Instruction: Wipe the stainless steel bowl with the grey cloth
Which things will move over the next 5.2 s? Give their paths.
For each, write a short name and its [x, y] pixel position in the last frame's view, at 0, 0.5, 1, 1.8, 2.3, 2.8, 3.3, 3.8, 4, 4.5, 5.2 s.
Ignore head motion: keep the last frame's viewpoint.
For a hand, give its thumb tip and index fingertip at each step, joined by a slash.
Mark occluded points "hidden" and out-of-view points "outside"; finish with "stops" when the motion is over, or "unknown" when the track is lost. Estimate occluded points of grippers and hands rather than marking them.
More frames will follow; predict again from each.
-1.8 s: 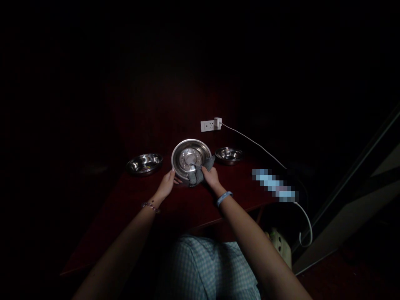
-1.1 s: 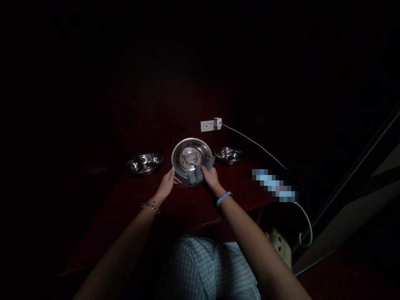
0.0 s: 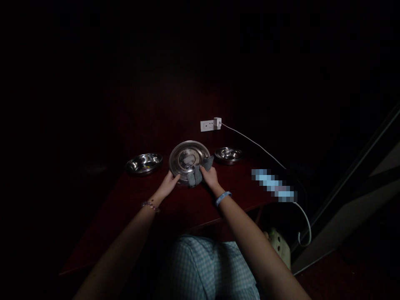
left hand: [180, 174]/[180, 166] [182, 173]/[180, 167] [179, 174]/[178, 166] [178, 174]/[178, 167] [177, 169]/[175, 162] [181, 175]/[178, 163] [182, 173]/[175, 161] [176, 169]/[175, 162] [171, 165]/[173, 161] [182, 174]/[179, 165] [184, 172]/[176, 161]

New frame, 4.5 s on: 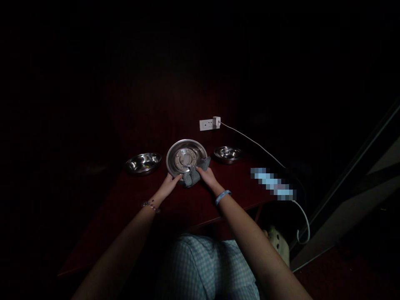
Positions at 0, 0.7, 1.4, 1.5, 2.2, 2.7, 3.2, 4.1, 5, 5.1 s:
stainless steel bowl: [186, 160] [187, 160] [186, 161] [188, 160] [185, 161] [183, 162] [183, 165] [181, 167] [187, 169] [187, 169]
grey cloth: [194, 174] [194, 173] [194, 174] [195, 173] [192, 176] [192, 177] [193, 176] [193, 175] [199, 160] [193, 162]
left hand: [181, 173]/[179, 164] [183, 172]/[175, 161] [172, 165]/[168, 156] [174, 165]/[168, 156] [170, 164]/[174, 161] [178, 172]/[179, 167] [166, 164]/[171, 162] [168, 168]/[171, 169] [172, 165]/[177, 165] [174, 165]/[178, 165]
right hand: [196, 167]/[194, 167] [196, 166]/[195, 166] [196, 166]/[195, 167] [198, 166]/[196, 166] [194, 166]/[193, 166] [193, 168]/[192, 168] [194, 168]/[193, 168] [195, 166]/[195, 169] [200, 165]/[201, 157] [198, 166]/[198, 160]

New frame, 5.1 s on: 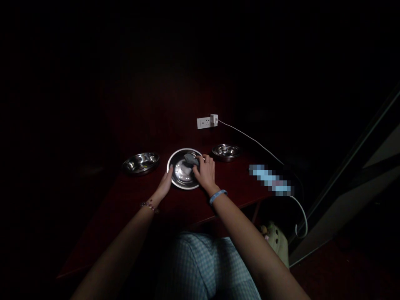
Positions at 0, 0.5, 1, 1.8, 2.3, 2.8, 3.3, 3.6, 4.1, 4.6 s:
stainless steel bowl: [186, 168] [185, 168] [183, 168] [187, 169] [189, 169] [180, 164] [178, 165] [175, 162] [174, 162] [170, 161]
grey cloth: [191, 161] [179, 178] [177, 174] [175, 170] [181, 166] [186, 161] [175, 175] [178, 165] [198, 165] [195, 169]
left hand: [171, 164]/[176, 164] [169, 163]/[174, 164] [167, 164]/[172, 164] [169, 163]/[175, 163] [174, 164]/[177, 162] [166, 163]/[170, 164] [161, 162]/[165, 162] [159, 162]/[163, 162] [156, 162]/[159, 160] [152, 163]/[153, 158]
right hand: [196, 165]/[196, 158] [184, 181]/[180, 176] [183, 176]/[184, 170] [176, 182]/[171, 171] [181, 174]/[179, 161] [185, 171]/[185, 159] [177, 184]/[175, 177] [187, 167]/[182, 162] [204, 157]/[200, 155] [197, 154]/[186, 160]

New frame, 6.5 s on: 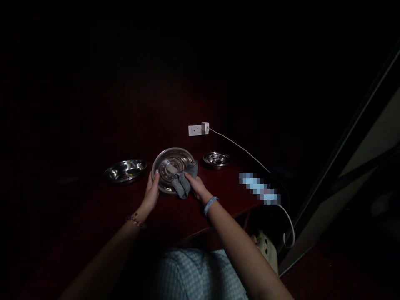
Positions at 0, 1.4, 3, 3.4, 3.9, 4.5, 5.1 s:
left hand: [159, 171]/[161, 166] [172, 179]/[166, 169] unknown
right hand: [184, 173]/[182, 176] [187, 172]/[185, 176] [184, 175]/[183, 178] [186, 175]/[185, 180] [186, 175]/[185, 180] [186, 175]/[185, 181] [186, 174]/[189, 179]

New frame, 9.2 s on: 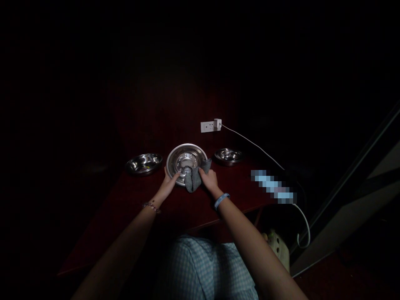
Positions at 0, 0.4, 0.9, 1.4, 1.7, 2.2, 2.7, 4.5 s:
left hand: [179, 170]/[175, 161] [185, 176]/[184, 168] [175, 170]/[176, 165] [172, 166]/[170, 163] [183, 174]/[182, 168] [180, 174]/[180, 169] stops

